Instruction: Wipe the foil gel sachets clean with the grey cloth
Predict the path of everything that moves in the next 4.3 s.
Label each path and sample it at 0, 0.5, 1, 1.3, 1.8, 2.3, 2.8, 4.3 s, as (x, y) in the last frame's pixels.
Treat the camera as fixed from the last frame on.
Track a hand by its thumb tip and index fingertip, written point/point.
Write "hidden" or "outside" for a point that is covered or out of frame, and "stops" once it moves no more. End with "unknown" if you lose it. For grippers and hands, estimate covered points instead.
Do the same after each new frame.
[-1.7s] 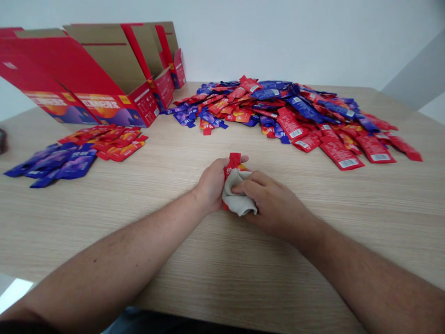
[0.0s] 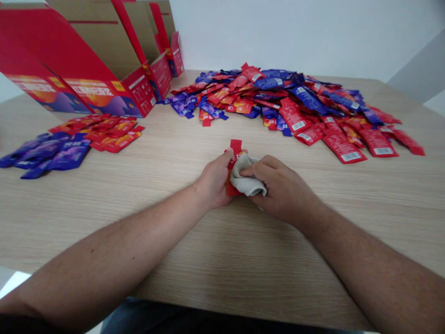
red foil gel sachet: (234, 171) (238, 166) (235, 169) (239, 165) (235, 171) (237, 170) (241, 180) (242, 186)
grey cloth: (247, 179) (240, 195) (250, 184) (244, 194) (249, 177) (243, 183) (248, 174) (257, 166)
left hand: (235, 150)/(249, 153) (236, 148)/(251, 157) (234, 148)/(251, 155) (234, 146)/(252, 156) (230, 144)/(252, 153) (232, 144)/(257, 153) (237, 148)/(266, 158) (240, 151)/(267, 169)
right hand: (248, 194)/(238, 180) (246, 202)/(234, 189) (251, 198)/(240, 186) (247, 203)/(236, 191) (249, 192)/(239, 178) (247, 195)/(237, 179) (252, 185)/(242, 167) (257, 177)/(249, 160)

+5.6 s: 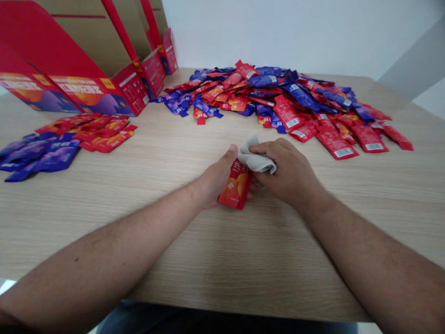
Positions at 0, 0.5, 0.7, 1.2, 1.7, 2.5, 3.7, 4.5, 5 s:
red foil gel sachet: (236, 180) (237, 179) (232, 172) (236, 180) (236, 180) (230, 173) (229, 174) (229, 173) (230, 166)
grey cloth: (254, 158) (249, 163) (238, 180) (244, 169) (249, 165) (249, 185) (249, 175) (249, 178) (232, 190)
left hand: (234, 146)/(260, 165) (233, 148)/(249, 155) (228, 147)/(246, 151) (233, 146)/(253, 153) (235, 147)/(255, 154) (241, 157)/(245, 154) (232, 153)/(245, 153) (231, 151)/(243, 152) (230, 151)/(241, 151)
right hand: (254, 172)/(245, 156) (250, 174)/(243, 157) (240, 192)/(229, 177) (244, 182)/(236, 165) (250, 178)/(241, 162) (254, 197)/(241, 188) (251, 186)/(243, 177) (252, 191)/(244, 183) (237, 201)/(227, 187)

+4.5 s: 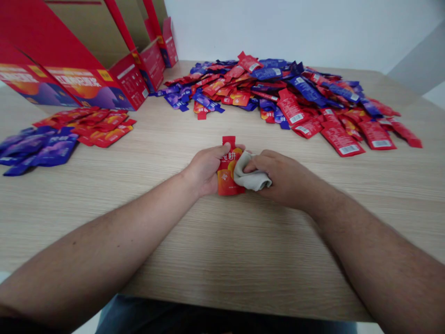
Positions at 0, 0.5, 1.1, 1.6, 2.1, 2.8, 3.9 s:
grey cloth: (250, 174) (233, 186) (236, 192) (238, 188) (240, 177) (251, 156) (242, 181)
left hand: (232, 147)/(244, 148) (231, 147)/(242, 147) (230, 145)/(245, 144) (224, 134)/(246, 144) (230, 138)/(251, 145) (234, 144)/(245, 152) (220, 137)/(240, 139)
right hand: (253, 188)/(245, 179) (237, 197)/(227, 183) (239, 201)/(228, 191) (240, 196)/(229, 184) (240, 188)/(229, 176) (250, 167)/(244, 153) (244, 195)/(234, 183)

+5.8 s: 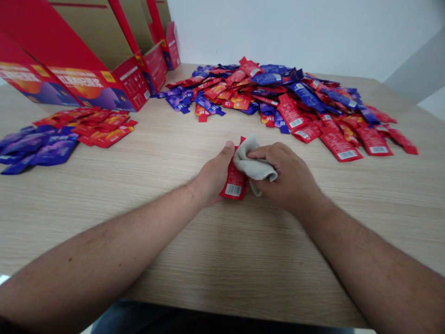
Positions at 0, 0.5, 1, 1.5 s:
grey cloth: (254, 164) (255, 162) (243, 182) (242, 173)
right hand: (251, 175)/(244, 161) (253, 171)/(246, 157) (242, 194)/(233, 179) (243, 190)/(234, 174)

